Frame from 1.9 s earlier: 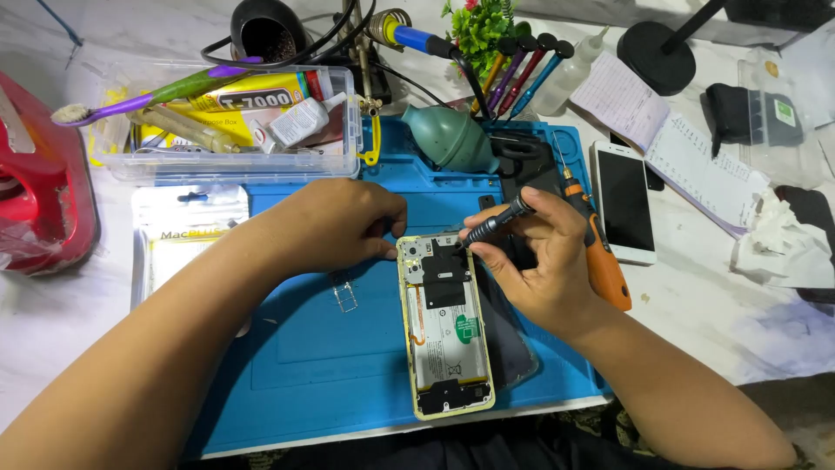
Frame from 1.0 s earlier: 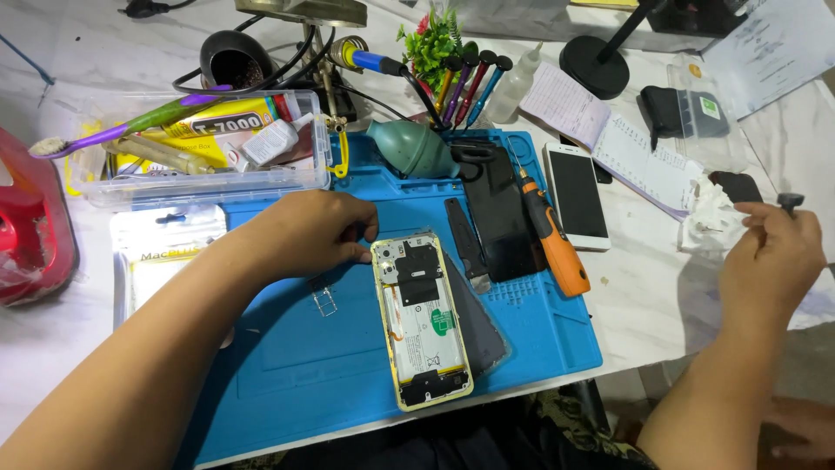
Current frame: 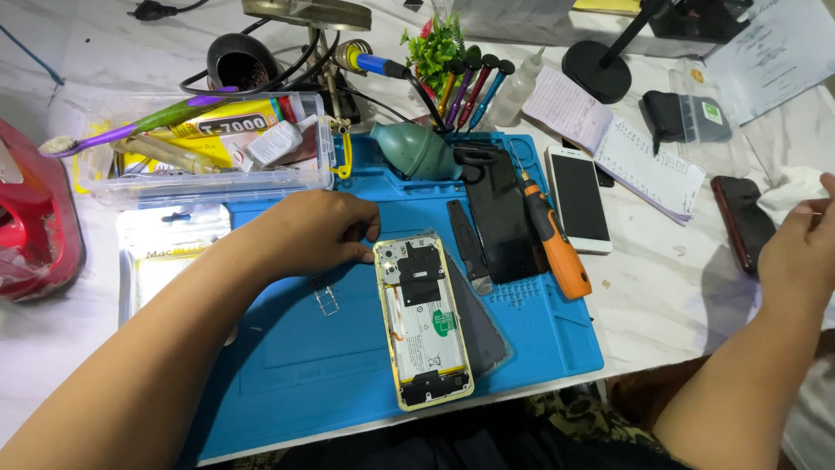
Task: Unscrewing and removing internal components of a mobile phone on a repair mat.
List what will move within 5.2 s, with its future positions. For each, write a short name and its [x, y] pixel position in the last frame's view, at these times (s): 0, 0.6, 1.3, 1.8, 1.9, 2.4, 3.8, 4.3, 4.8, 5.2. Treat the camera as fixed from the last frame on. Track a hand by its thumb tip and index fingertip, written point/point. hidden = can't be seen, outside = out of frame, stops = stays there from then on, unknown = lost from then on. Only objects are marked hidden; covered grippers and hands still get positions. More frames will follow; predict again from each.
dark grey precision screwdriver: [730, 258] [673, 280] [528, 379] [522, 369] [522, 369] [519, 367] [509, 371] [509, 369] [511, 361] [505, 365]
crumpled white tissue: [792, 197] [737, 216] [737, 216] [737, 216] [737, 216] [737, 216] hidden hidden hidden hidden
right hand: [799, 215]/[815, 180] [627, 283]/[708, 267] [496, 393]/[559, 374] [491, 379]/[567, 372] [490, 379]/[566, 374] [480, 379]/[560, 372] [499, 382]/[533, 372] [499, 383]/[550, 369] [513, 380]/[546, 358] [491, 378]/[541, 358]

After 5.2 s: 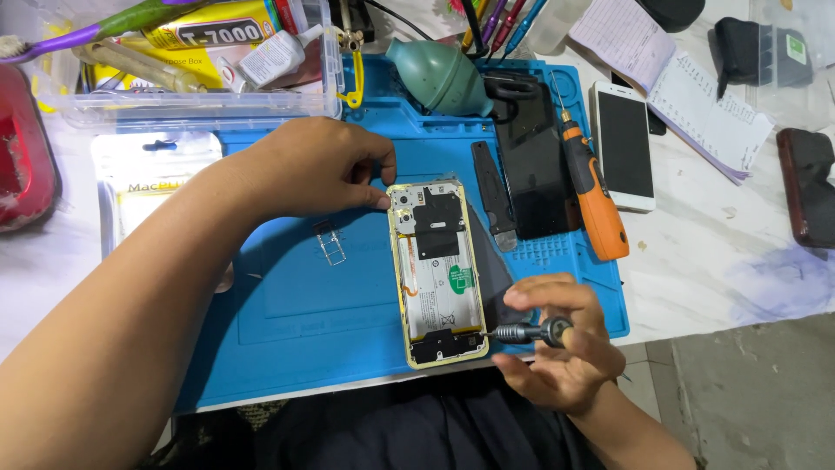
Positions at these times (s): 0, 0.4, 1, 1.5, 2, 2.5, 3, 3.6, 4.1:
right hand: [509, 344]/[576, 332] [504, 329]/[580, 311] [511, 342]/[578, 328] [537, 338]/[587, 311] [508, 346]/[584, 329] [522, 338]/[583, 323] [516, 340]/[591, 330] [513, 335]/[586, 320] [512, 339]/[591, 327]

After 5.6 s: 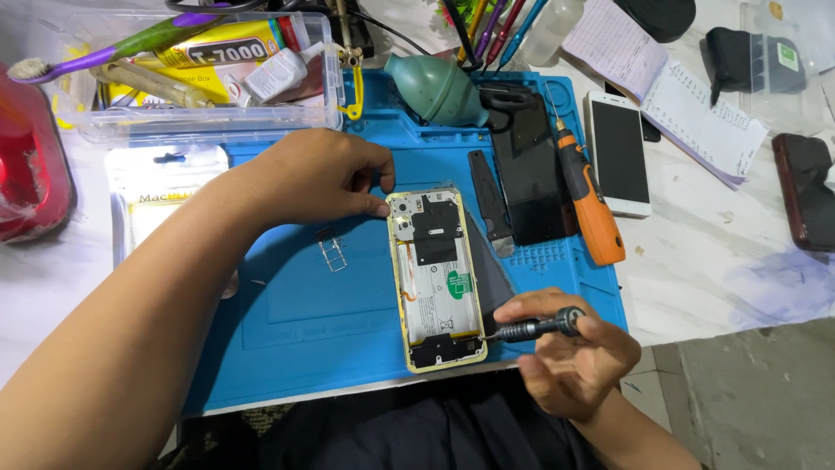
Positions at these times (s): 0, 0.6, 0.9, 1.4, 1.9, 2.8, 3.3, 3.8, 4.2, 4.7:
dark grey precision screwdriver: [536, 328] [530, 328] [534, 318] [556, 317] [565, 311] [503, 347] [491, 362] [490, 358] [496, 353] [490, 350]
left hand: [384, 214]/[381, 192] [383, 215]/[382, 192] [383, 215]/[382, 193] [445, 257]/[436, 232] [465, 317]/[463, 303] [459, 267]/[442, 269] [459, 267]/[442, 270] [455, 269]/[441, 272] stops
right hand: [521, 354]/[583, 327] [517, 350]/[577, 320] [507, 336]/[582, 307] [525, 335]/[615, 319] [523, 315]/[626, 321] [471, 359]/[546, 350] [471, 362]/[514, 369] [471, 385]/[519, 377] [475, 364]/[527, 364] [482, 369]/[522, 361]

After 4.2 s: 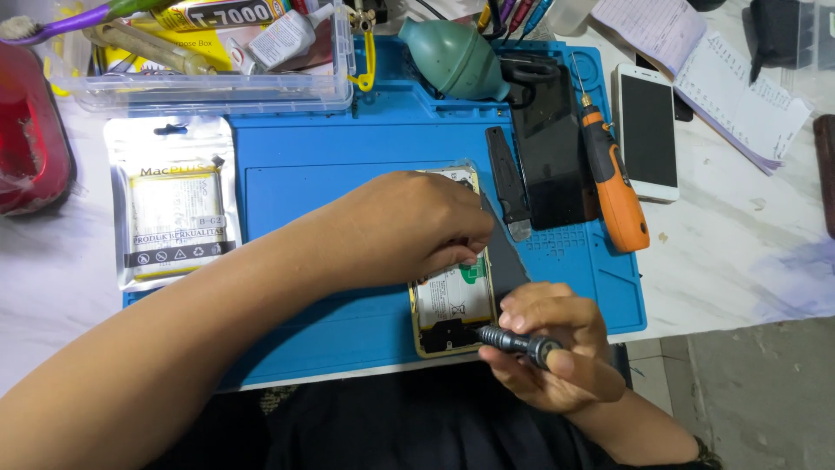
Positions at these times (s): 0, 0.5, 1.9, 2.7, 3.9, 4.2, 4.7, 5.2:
dark grey precision screwdriver: [517, 343] [510, 340] [483, 328] [488, 321] [483, 316] [483, 311] [523, 294] [603, 294]
left hand: [470, 253]/[456, 257] [474, 257]/[459, 259] [467, 268]/[457, 263] [469, 269]/[458, 267] [462, 267]/[451, 264] [462, 267]/[448, 263] [458, 269]/[444, 266] [471, 276]/[464, 280]
right hand: [492, 353]/[552, 357] [500, 358]/[548, 355] [461, 347]/[494, 329] [492, 337]/[510, 319] [467, 344]/[499, 310] [469, 339]/[496, 301] [517, 303]/[537, 260] [632, 293]/[665, 278]

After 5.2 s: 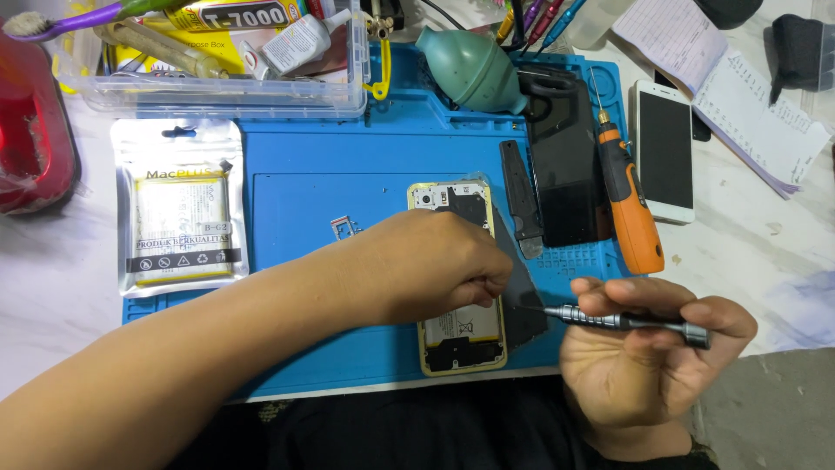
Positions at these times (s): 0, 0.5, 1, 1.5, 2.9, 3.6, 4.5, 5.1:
dark grey precision screwdriver: [620, 322] [613, 333] [635, 347] [564, 342] [505, 346] [504, 373] [484, 378] [501, 367]
left hand: [482, 295]/[474, 299] [498, 318]/[496, 312] [466, 214]/[463, 226] [359, 200]/[365, 223] [371, 173]/[389, 183] [362, 150]/[382, 161] [346, 168]/[377, 186] [395, 195]/[391, 194]
right hand: [651, 325]/[686, 311] [645, 336]/[673, 328] [598, 343]/[697, 347] [522, 360]/[631, 342] [475, 375]/[539, 328] [499, 395]/[487, 377] [470, 402]/[488, 385] [494, 391]/[505, 372]

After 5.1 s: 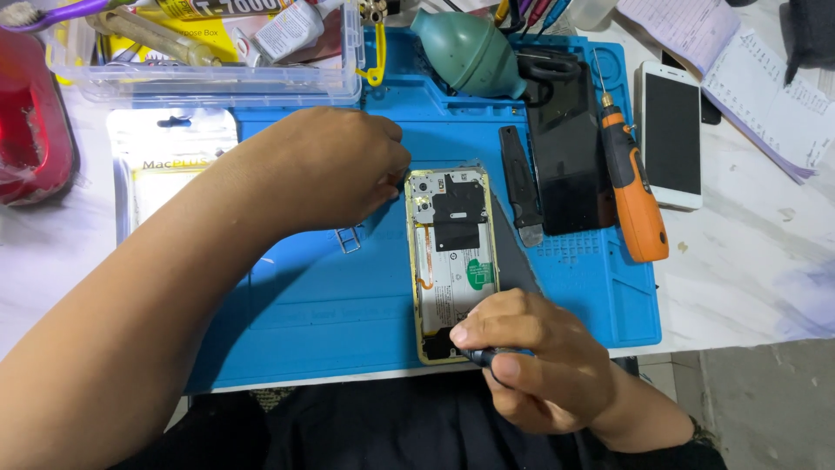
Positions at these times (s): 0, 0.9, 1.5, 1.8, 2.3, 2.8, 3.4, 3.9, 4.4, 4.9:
left hand: [390, 184]/[387, 183] [378, 191]/[370, 199] [392, 217]/[378, 197] [393, 215]/[379, 197] [393, 213]/[379, 197] [396, 212]/[380, 195] [398, 212]/[381, 195] [396, 212]/[380, 195] [398, 194]/[394, 195] [421, 243]/[418, 241]
right hand: [488, 381]/[494, 362] [458, 381]/[472, 354] [487, 371]/[491, 374] [471, 383]/[492, 371] [501, 367]/[498, 359] [475, 381]/[500, 353] [483, 358]/[504, 333] [481, 370]/[496, 355] [462, 371]/[491, 357] [470, 360]/[498, 345]

